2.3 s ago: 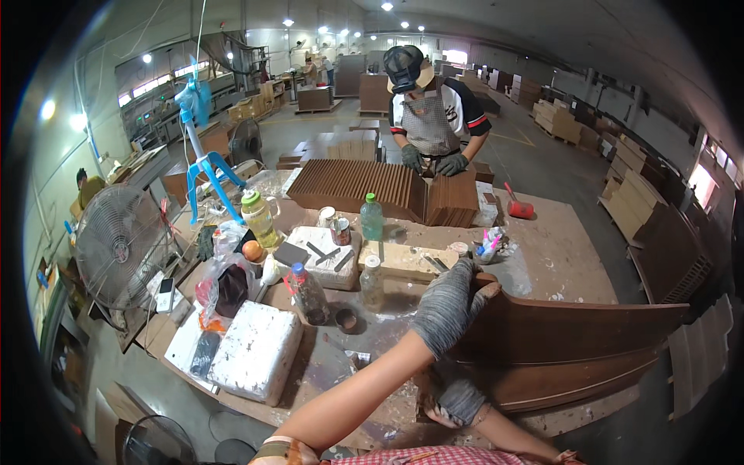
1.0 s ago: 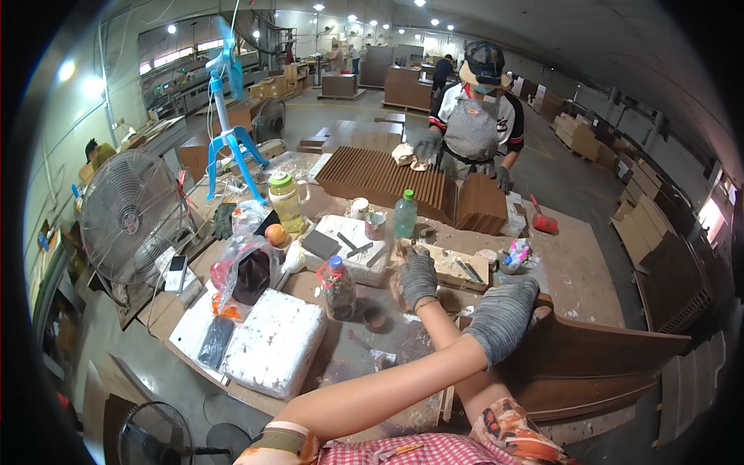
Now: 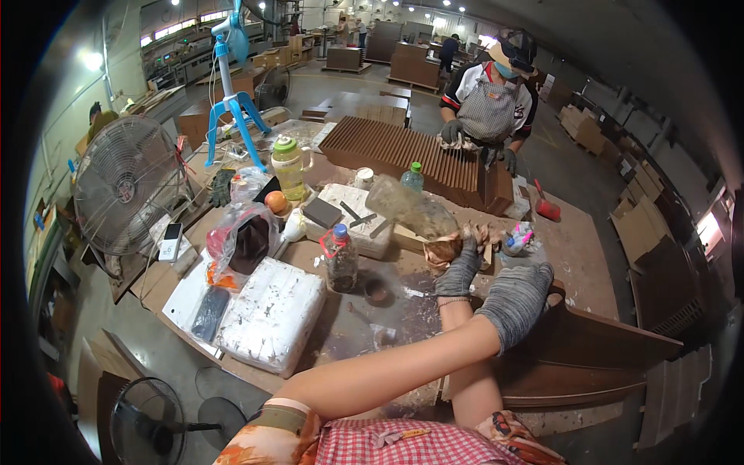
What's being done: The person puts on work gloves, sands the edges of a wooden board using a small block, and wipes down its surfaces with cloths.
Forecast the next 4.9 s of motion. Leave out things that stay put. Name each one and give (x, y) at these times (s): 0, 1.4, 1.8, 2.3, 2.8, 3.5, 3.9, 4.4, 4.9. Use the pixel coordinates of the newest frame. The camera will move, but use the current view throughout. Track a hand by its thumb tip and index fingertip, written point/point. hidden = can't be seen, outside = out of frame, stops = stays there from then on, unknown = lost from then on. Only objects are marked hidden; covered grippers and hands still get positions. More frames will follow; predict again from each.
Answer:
long brown wooden board: (581, 339) (576, 339) (579, 343) (596, 344) (606, 346) (608, 347) (612, 343) stops
stained crumpled cloth: (448, 249) (440, 247) (412, 264) (399, 254) (553, 376) (551, 310) (589, 309) (553, 321) (566, 321)
clear plastic bottle with white cap: (407, 209) (399, 246) (405, 281) (426, 277) (451, 273) stops
left hand: (551, 294)/(538, 283) (546, 296)/(535, 286) (556, 301)/(543, 290) (537, 301)/(528, 283) (513, 310)/(501, 285) (513, 308)/(498, 296) (549, 270)/(534, 272) (541, 259)/(527, 262) (544, 261)/(529, 262)
right hand: (462, 228)/(458, 224) (443, 245)/(444, 238) (415, 257)/(426, 240) (404, 253)/(409, 244) (548, 381)/(548, 366) (542, 329)/(552, 302) (562, 316)/(578, 298) (552, 324)/(563, 315) (562, 320)/(576, 314)

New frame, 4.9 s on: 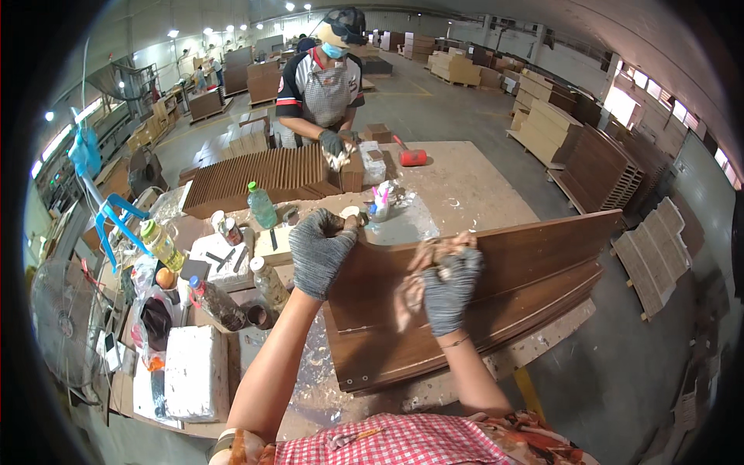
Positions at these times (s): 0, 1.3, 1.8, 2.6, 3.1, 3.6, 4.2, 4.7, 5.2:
long brown wooden board: (488, 265) (497, 271) (491, 277) (491, 269) (494, 260) (490, 250) (478, 253) (482, 256) (506, 299)
stained crumpled cloth: (425, 267) (460, 250) (568, 231) (568, 227) (571, 218) (618, 212) (601, 223) (535, 260) (610, 272)
left hand: (352, 223)/(337, 232) (344, 230)/(330, 239) (342, 232)/(331, 238) (306, 226)/(299, 238) (280, 224)/(282, 230) (239, 227)/(238, 227) (250, 214)/(249, 217) (271, 212)/(269, 220) (263, 378)/(261, 363)
right hand: (422, 268)/(433, 255) (470, 246)/(477, 235) (582, 233)/(567, 223) (546, 241)/(550, 217) (553, 247)/(558, 218) (609, 219)/(613, 210) (598, 225)/(599, 217) (532, 267)/(530, 259) (612, 263)/(605, 261)

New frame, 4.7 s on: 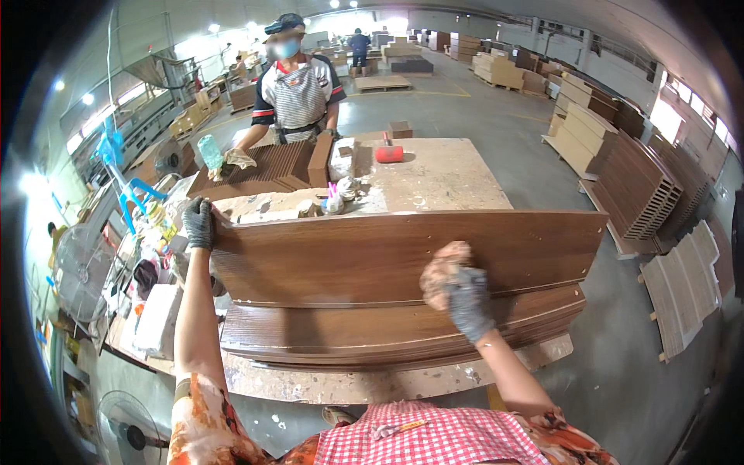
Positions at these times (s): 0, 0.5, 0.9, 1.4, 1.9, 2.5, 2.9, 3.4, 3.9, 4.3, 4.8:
long brown wooden board: (401, 258) (401, 311) (418, 330) (418, 316) (395, 320) (397, 321) (410, 320) (410, 320) (410, 320) (428, 310) (408, 315)
stained crumpled cloth: (444, 271) (600, 304) (595, 340) (630, 322) (504, 266) (316, 322) (291, 325) (291, 325) (291, 325) (310, 321) (298, 301)
small sanding block: hidden hidden (214, 317) (214, 317) (214, 317) (214, 317) (216, 318) (274, 352) (333, 390) (351, 404) (281, 398)
left hand: (205, 200)/(206, 206) (151, 307)/(161, 302) (187, 377)/(203, 387) (219, 379)/(236, 390) (228, 378)/(242, 379) (215, 345)/(215, 340) (221, 317)/(214, 311) (269, 358)/(275, 342) (331, 368)/(334, 353) (317, 339)/(321, 312) (304, 312)/(310, 297)
right hand: (448, 279)/(446, 269) (607, 292)/(598, 288) (598, 322)/(593, 318) (606, 315)/(601, 311) (499, 276)/(504, 260) (314, 347)/(314, 322) (312, 332)/(305, 306) (304, 380)/(306, 359) (342, 397)/(335, 390) (360, 408)/(352, 396) (286, 402)/(296, 394)

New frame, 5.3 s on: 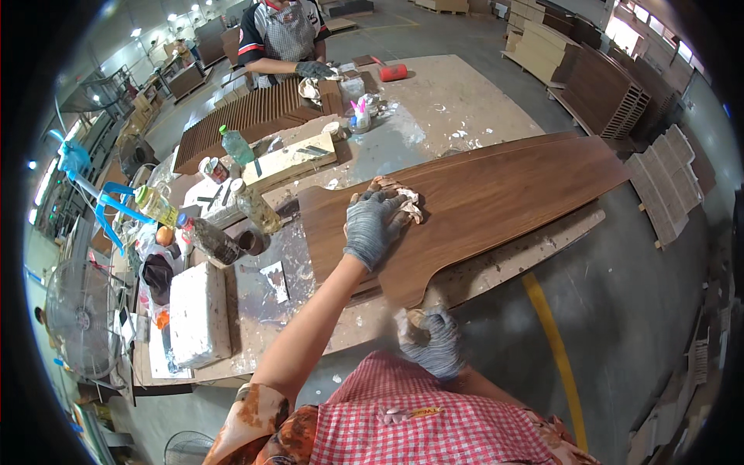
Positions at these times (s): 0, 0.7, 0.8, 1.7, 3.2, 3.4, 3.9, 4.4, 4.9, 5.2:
small sanding block: (408, 323) (418, 318) (430, 309) (445, 279) (490, 250) (505, 245) (447, 283) (440, 290) (412, 316) (441, 282)
right hand: (403, 332)/(414, 318) (415, 324)/(426, 312) (424, 318)/(437, 305) (436, 292)/(447, 274) (482, 257)/(486, 253) (495, 249)/(503, 244) (444, 288)/(450, 279) (431, 304)/(434, 290) (410, 323)/(410, 308) (438, 291)/(447, 276)

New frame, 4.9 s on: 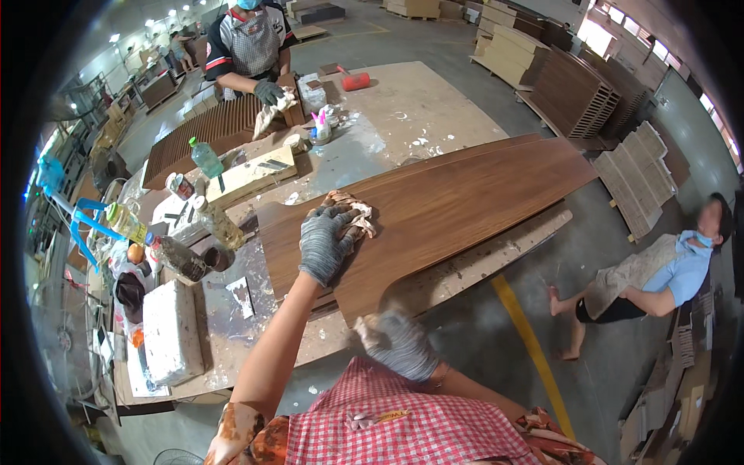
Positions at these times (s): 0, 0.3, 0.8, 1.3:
long brown wooden board: (448, 207) (445, 210) (447, 209) (466, 204)
small sanding block: (369, 329) (397, 294) (455, 257) (489, 245)
right hand: (368, 335)/(368, 320) (395, 302)/(403, 287) (453, 258)/(463, 254) (504, 241)/(494, 244)

